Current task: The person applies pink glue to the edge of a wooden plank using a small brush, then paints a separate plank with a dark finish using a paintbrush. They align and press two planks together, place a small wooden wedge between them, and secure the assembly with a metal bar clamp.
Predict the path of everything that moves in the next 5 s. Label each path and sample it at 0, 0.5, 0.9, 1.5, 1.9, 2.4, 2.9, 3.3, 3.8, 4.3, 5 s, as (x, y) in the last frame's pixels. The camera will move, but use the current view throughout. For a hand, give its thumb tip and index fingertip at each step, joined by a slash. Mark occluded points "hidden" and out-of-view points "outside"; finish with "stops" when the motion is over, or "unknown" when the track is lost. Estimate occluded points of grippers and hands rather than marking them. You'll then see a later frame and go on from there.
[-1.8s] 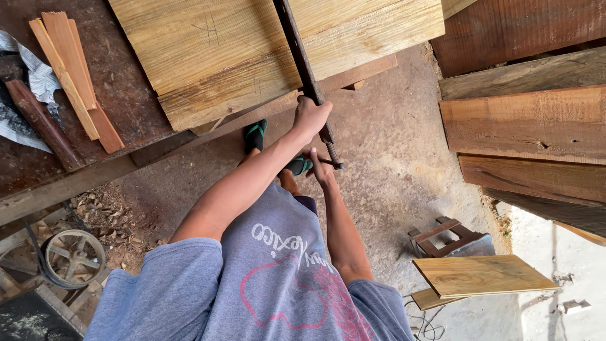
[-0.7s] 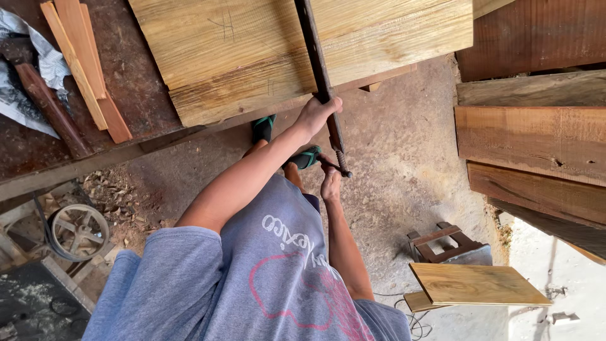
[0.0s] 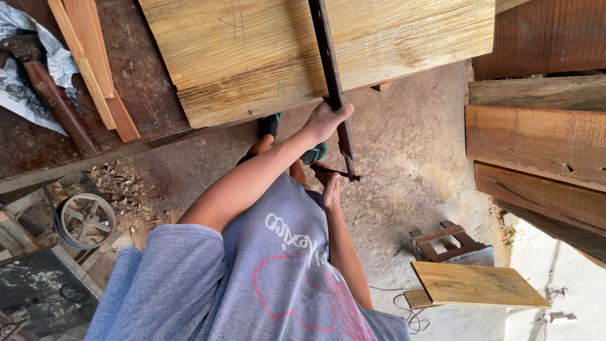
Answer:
metal bar clamp: (329, 59) (328, 67) (327, 64) (326, 56) (327, 58) (338, 80) (332, 62) (326, 54) (330, 69) (334, 75) hidden
wide pale wooden panel: (312, 43) (312, 43) (312, 43) (312, 43) (303, 47) (350, 80) (355, 66) (357, 48) (405, 39) (406, 64) (500, 19)
left hand: (353, 106)/(337, 120) (351, 108)/(339, 121) (351, 109)/(344, 122) (351, 106)/(346, 116) (352, 103)/(349, 104) (355, 157)/(331, 144) (370, 168)/(345, 159) (362, 155)/(348, 155) (359, 141)/(343, 144) (354, 146)/(339, 152) unknown
right hand: (338, 173)/(318, 162) (340, 174)/(319, 161) (339, 177)/(311, 168) (339, 174)/(309, 165) (365, 184)/(348, 168) (433, 195)/(421, 188) (490, 126)/(477, 121) (500, 80)/(485, 75) (490, 43)/(474, 47) (513, 31)/(494, 34) unknown

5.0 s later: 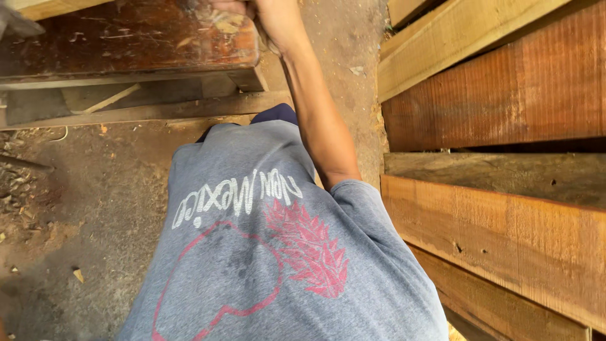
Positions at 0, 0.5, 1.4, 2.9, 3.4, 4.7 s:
metal bar clamp: hidden hidden (71, 20) (92, 27) (91, 17) (44, 10)
wide pale wooden panel: outside outside (104, 7) outside outside outside

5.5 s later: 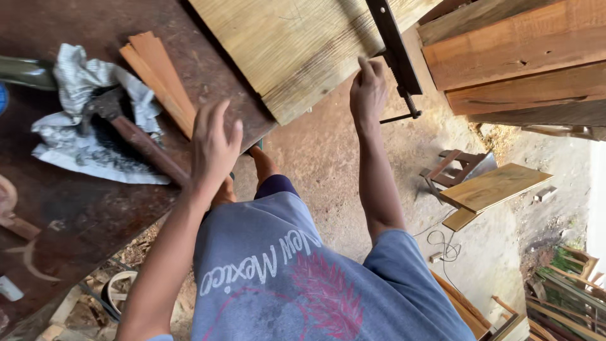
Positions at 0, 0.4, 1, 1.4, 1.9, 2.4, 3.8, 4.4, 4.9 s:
small dark glue spreader: (240, 92) (329, 59) (348, 41) (324, 55) (297, 71) (293, 60) (353, 51) (234, 132) (20, 188)
left hand: (234, 124)/(223, 104) (245, 73)/(242, 49) (236, 69)/(244, 58) (236, 70)/(244, 50) (220, 120)/(220, 99) (216, 144)/(211, 126) (236, 146)/(228, 127) (132, 211)/(105, 215) (46, 218)/(26, 222)
right hand: (361, 71)/(359, 57) (351, 78)/(345, 67) (363, 55)/(351, 50) (346, 47)/(335, 50) (326, 49)/(314, 60) (306, 49)/(297, 58) (357, 65)/(352, 55) (252, 140)/(244, 133) (59, 187)/(34, 185)

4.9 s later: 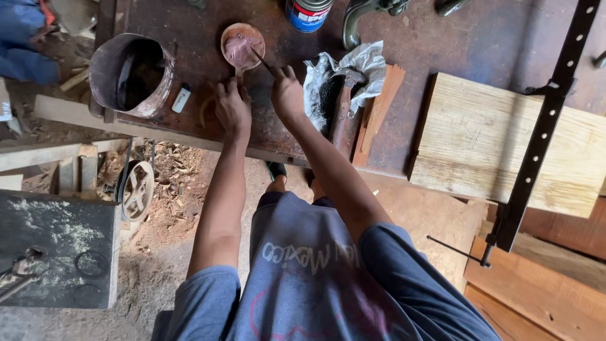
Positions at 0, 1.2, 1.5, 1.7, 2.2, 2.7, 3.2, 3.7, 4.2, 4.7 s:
small dark glue spreader: (265, 63) (267, 85) stops
long thin wooden strip: (375, 112) (388, 116) (417, 149) (447, 163) (506, 155) (477, 142) (389, 123) (442, 114) stops
short reddish wooden slat: (386, 98) (386, 98) (386, 98) (386, 98) (386, 98) (386, 98) (402, 88) (493, 149) (471, 150) (466, 153)
left hand: (244, 89)/(235, 80) (350, 129)/(349, 119) (418, 134)/(416, 128) (448, 149)/(444, 144) (473, 146)/(463, 140) (445, 138)/(438, 128) (360, 121)/(357, 111) (434, 118)/(440, 100) (451, 128)/(461, 112) (466, 128)/(470, 113)
right hand: (281, 83)/(274, 70) (387, 157)/(387, 152) (402, 186)/(413, 178) (427, 193)/(438, 188) (477, 186)/(486, 183) (457, 174)/(464, 166) (376, 112)/(400, 97) (459, 174)/(495, 166) (460, 183)/(482, 175) (464, 180)/(469, 175)

